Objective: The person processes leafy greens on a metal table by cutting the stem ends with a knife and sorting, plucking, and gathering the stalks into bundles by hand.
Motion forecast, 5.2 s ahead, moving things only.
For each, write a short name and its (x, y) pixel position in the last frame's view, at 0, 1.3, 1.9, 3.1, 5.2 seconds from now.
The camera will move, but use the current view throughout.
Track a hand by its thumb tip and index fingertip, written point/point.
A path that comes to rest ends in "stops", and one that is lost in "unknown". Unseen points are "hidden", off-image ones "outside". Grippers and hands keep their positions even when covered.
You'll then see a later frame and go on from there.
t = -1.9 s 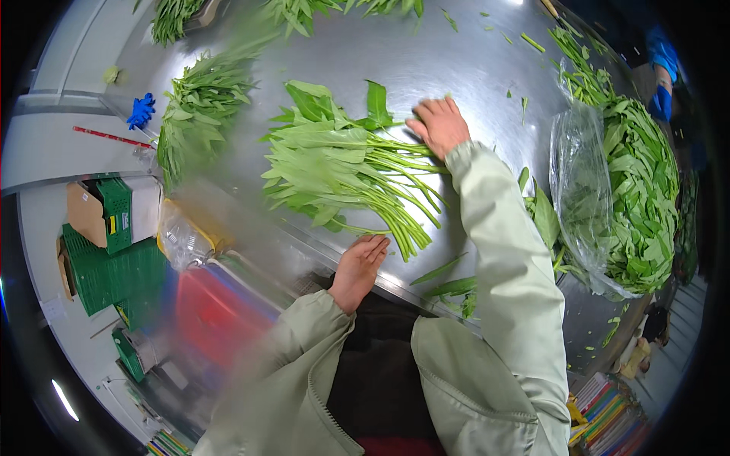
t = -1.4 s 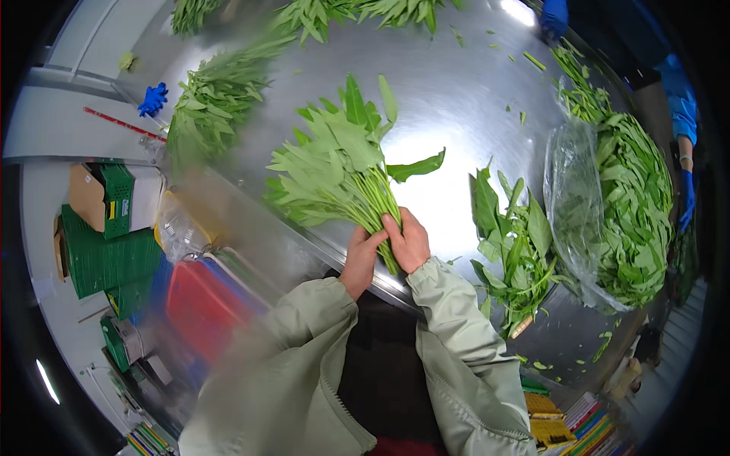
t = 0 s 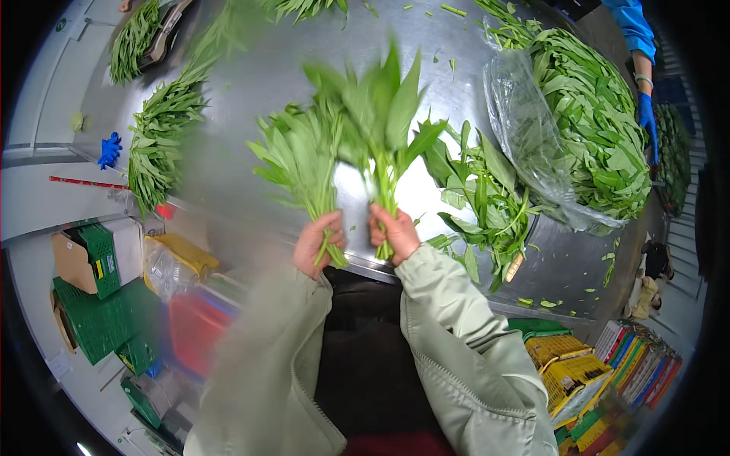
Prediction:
bunch of water spinach: (342, 160) (330, 166) (293, 146) (312, 138) (343, 189)
left hand: (337, 212)/(340, 212) (345, 227)/(356, 215) (266, 193)/(292, 177) (283, 218)/(309, 195) (280, 215)/(290, 186)
right hand: (372, 207)/(370, 212) (365, 216)/(367, 205) (313, 182)/(320, 160) (368, 193)/(369, 201) (320, 165)/(330, 155)

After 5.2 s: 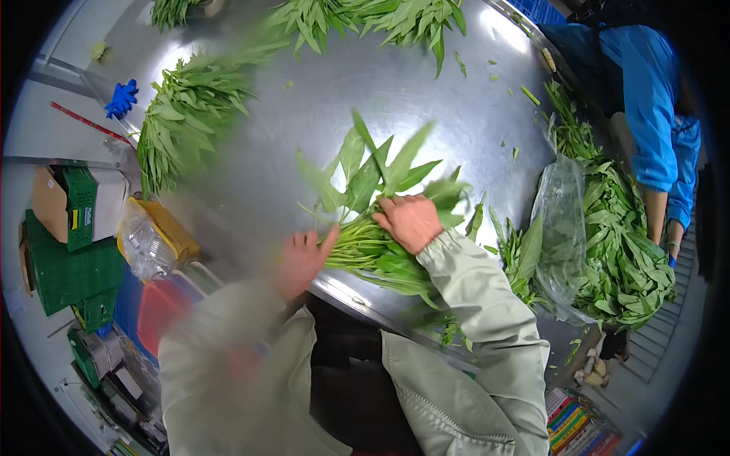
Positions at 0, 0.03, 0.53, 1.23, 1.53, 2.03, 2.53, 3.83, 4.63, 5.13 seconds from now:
bunch of water spinach: (382, 242) (381, 244) (373, 245) (381, 243) (391, 248) (385, 151) (372, 180) (379, 193) (373, 190) (380, 192)
left hand: (313, 252)/(334, 226) (313, 252)/(334, 227) (316, 251)/(339, 229) (319, 256)/(340, 234) (316, 255)/(339, 234) (350, 259)/(358, 222) (360, 252)/(371, 235) (364, 251)/(376, 238) (374, 261)/(382, 257) (378, 266)/(382, 262)
right hand: (373, 217)/(385, 208) (377, 222)/(389, 214) (358, 212)/(356, 211) (353, 225)/(351, 225) (403, 176)/(396, 169) (527, 273)/(533, 264) (434, 280)/(436, 282) (376, 254)/(373, 252) (392, 244)/(389, 233) (391, 252)/(394, 249)

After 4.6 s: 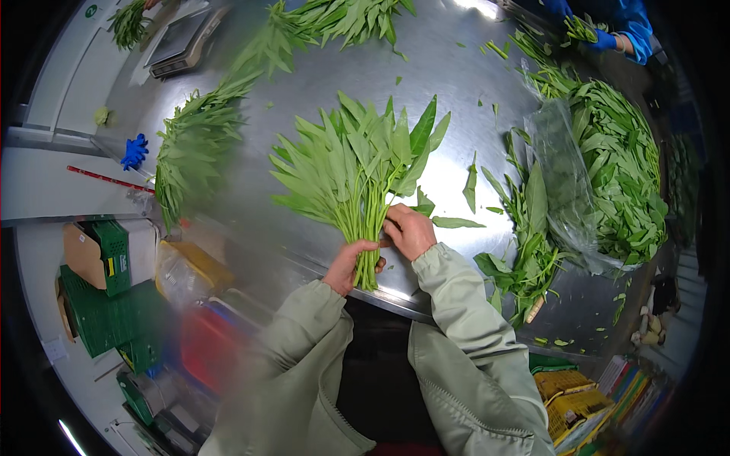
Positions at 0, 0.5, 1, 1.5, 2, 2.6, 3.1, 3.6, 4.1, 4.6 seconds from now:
bunch of water spinach: (357, 177) (363, 176) (410, 177) (363, 144) (368, 143) (363, 94) (363, 73) stops
curved knife with wooden handle: (540, 300) (540, 300) (540, 300) (540, 300) (540, 300) (540, 300) (540, 300) (540, 300) (538, 296) (548, 321)
pile of loose leaf scraps: (525, 245) (525, 245) (525, 245) (525, 245) (525, 245) (525, 245) (525, 245) (525, 245) (525, 245) (533, 272)
left hand: (373, 243)/(383, 240) (377, 246)/(382, 243) (407, 260)/(411, 251) (325, 210)/(330, 203) (311, 210)/(314, 172) (298, 101)/(319, 85) (290, 130)/(292, 101) (304, 220)/(306, 215) (389, 216)/(387, 211) (520, 235)/(521, 210)
right hand: (387, 224)/(384, 215) (388, 231)/(391, 229) (436, 239)/(432, 240) (433, 260)/(434, 256) (386, 264)/(389, 261) (384, 262)/(387, 259) (383, 258)/(387, 259) (412, 250)/(415, 241) (526, 312)/(542, 305) (540, 335)/(540, 323)

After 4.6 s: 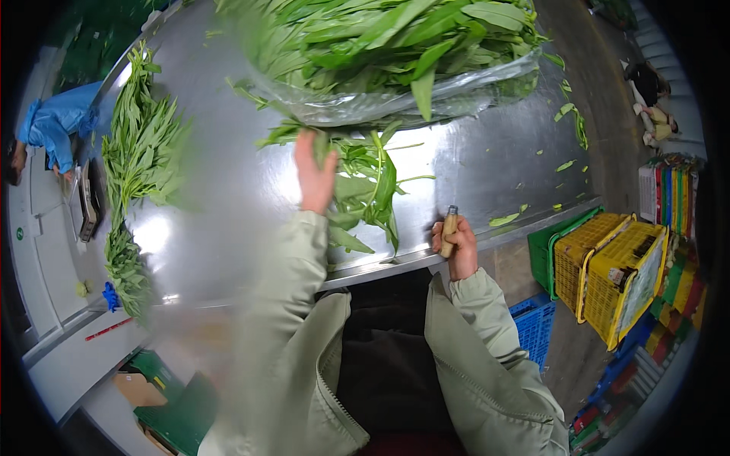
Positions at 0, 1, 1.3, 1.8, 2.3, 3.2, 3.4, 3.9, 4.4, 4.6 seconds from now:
bunch of water spinach: hidden hidden hidden outside outside outside outside (257, 202) (262, 211) (263, 207)
curved knife with wooden handle: (452, 212) (508, 174) (480, 193) (479, 189) (476, 193) (474, 195) (481, 197) (469, 194) (342, 207) (338, 204)
pile of loose leaf scraps: (359, 182) (550, 169) stops
left hand: (329, 157)/(309, 136) (340, 105)/(339, 77) (496, 23)/outside (490, 33)/outside outside unknown
right hand: (448, 235)/(442, 220) (498, 184)/(502, 176) (478, 212)/(483, 200) (475, 213)/(482, 200) (472, 215)/(480, 204) (472, 217)/(480, 202) (476, 216)/(485, 201) (471, 212)/(475, 200) (339, 219)/(349, 211) (333, 210)/(345, 204)

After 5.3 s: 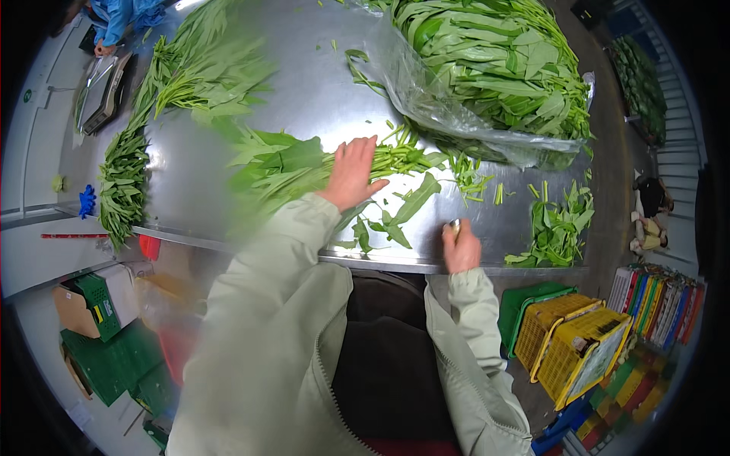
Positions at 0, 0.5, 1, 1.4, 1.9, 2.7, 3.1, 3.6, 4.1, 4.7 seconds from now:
bunch of water spinach: (314, 171) (333, 171) (329, 165) (331, 164) (319, 156) (323, 177) (326, 185) (311, 185) (328, 201) (324, 197)
curved knife with wooden handle: (455, 226) (468, 206) stops
left hand: (377, 174)/(369, 137) (307, 136)/(304, 129) (287, 206)/(280, 164) (285, 183)/(286, 147) (272, 165)/(301, 137) (284, 182)/(304, 151) (272, 188)/(290, 146) (253, 188)/(258, 146) (277, 191)/(288, 159) (276, 190)/(295, 161)
right hand: (444, 232)/(456, 223) (337, 212)/(337, 213) (301, 178)/(298, 186) (317, 200)/(312, 202) (398, 226)/(390, 220) (356, 178)/(373, 169) (403, 176)/(403, 165) (423, 171)/(427, 145) (389, 179)/(379, 173) (453, 159)/(463, 144)

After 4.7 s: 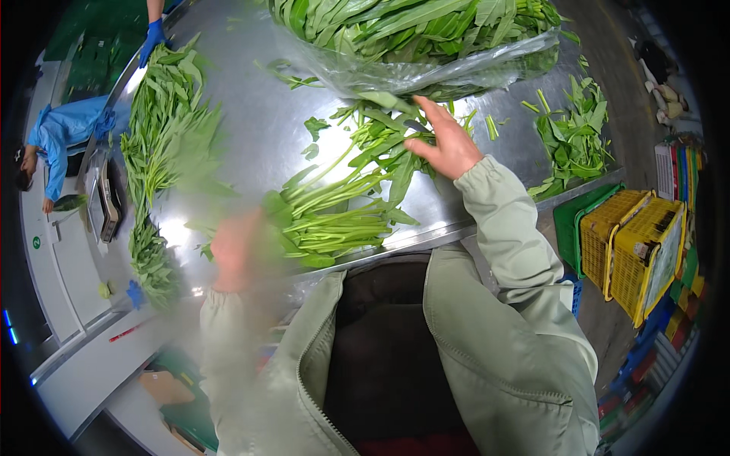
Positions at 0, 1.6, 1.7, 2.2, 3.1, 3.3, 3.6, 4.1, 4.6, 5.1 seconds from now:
bunch of water spinach: (302, 222) (304, 207) (302, 207) (304, 194) (265, 198) (267, 204) (286, 209) (288, 209) (302, 207) (309, 214)
left hand: (262, 234)/(257, 208) (255, 232)/(239, 191) (259, 232)/(247, 191) (261, 221)/(239, 183) (263, 240)/(236, 204) (264, 248)/(251, 219) (288, 253)/(276, 221) (287, 258)/(278, 233) (293, 261)/(285, 226) (300, 267)/(290, 221)
right hand: (414, 122)/(419, 100) (364, 131)/(353, 160) (354, 146)/(349, 162) (359, 157)/(349, 151) (373, 124)/(372, 145) (391, 136)/(411, 96) (329, 177)/(328, 182) (441, 110)/(451, 94) (426, 114)/(417, 114) (371, 176)/(368, 159)

